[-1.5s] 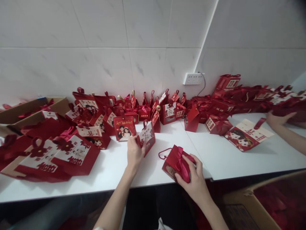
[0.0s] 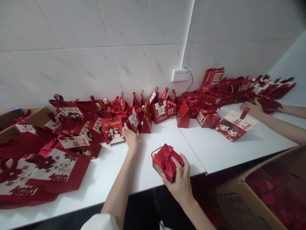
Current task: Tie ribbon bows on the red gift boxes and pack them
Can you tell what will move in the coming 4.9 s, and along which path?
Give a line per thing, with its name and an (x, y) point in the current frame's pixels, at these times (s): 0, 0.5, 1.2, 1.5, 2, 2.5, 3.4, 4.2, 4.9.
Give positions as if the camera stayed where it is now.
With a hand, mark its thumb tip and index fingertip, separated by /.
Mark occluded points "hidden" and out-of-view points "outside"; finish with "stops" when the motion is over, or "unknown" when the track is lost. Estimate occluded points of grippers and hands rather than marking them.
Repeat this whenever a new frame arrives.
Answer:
red gift box with satin bow and cord handles: (166, 162) (166, 163) (164, 163) (163, 165) (156, 168) (149, 170) (150, 169) (148, 165) (149, 165)
red gift box with wedding couple picture: (113, 130) (113, 131) (115, 126) (117, 125) stops
left hand: (137, 131)/(125, 124) (138, 135)/(130, 128) (128, 142)/(121, 134) (131, 143)/(123, 134) (133, 146)/(134, 141) (135, 175)/(132, 172) (136, 209)/(133, 218) (145, 173)/(147, 168) (145, 162)/(144, 166)
right hand: (163, 171)/(172, 158) (163, 172)/(172, 159) (161, 172)/(170, 159) (161, 175)/(169, 160) (149, 186)/(161, 163) (166, 170)/(168, 179) (161, 198)/(162, 207) (146, 182)/(143, 185) (145, 182)/(140, 179)

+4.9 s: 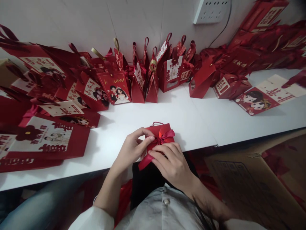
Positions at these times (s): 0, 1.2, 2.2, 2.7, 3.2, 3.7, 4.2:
red gift box with satin bow and cord handles: (159, 139) (162, 143) (156, 142) stops
left hand: (154, 136)/(152, 139) (156, 138)/(147, 140) (151, 145)/(151, 146) (152, 139)/(152, 140) (151, 139)/(148, 142) (148, 141)/(147, 143) (147, 138)/(145, 143)
right hand: (154, 156)/(149, 153) (176, 158)/(173, 162) (160, 139)/(162, 145) (160, 141)/(162, 145) (160, 136)/(158, 136) (156, 137)/(156, 140) (158, 139)/(159, 144)

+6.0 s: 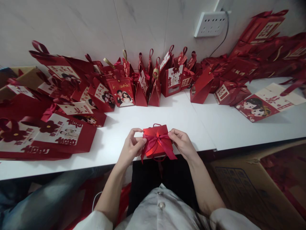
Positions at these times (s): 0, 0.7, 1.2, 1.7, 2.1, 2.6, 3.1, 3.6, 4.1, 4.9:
red gift box with satin bow and cord handles: (157, 141) (157, 141) (157, 141) (157, 139) (164, 140) (166, 148) (173, 156) (175, 158) (174, 149) (190, 140)
left hand: (147, 137)/(142, 134) (145, 137)/(140, 149) (144, 136)/(142, 145) (156, 140)/(157, 140) (168, 159)/(174, 156) (171, 169)/(177, 166) (186, 190)/(191, 187) (186, 190)/(193, 189) (151, 147)/(153, 144) (156, 136)/(155, 136)
right hand: (168, 132)/(172, 140) (168, 132)/(171, 140) (177, 139)/(172, 134) (157, 156)/(169, 123) (164, 154)/(186, 130) (168, 163)/(197, 133) (179, 169)/(211, 140) unknown

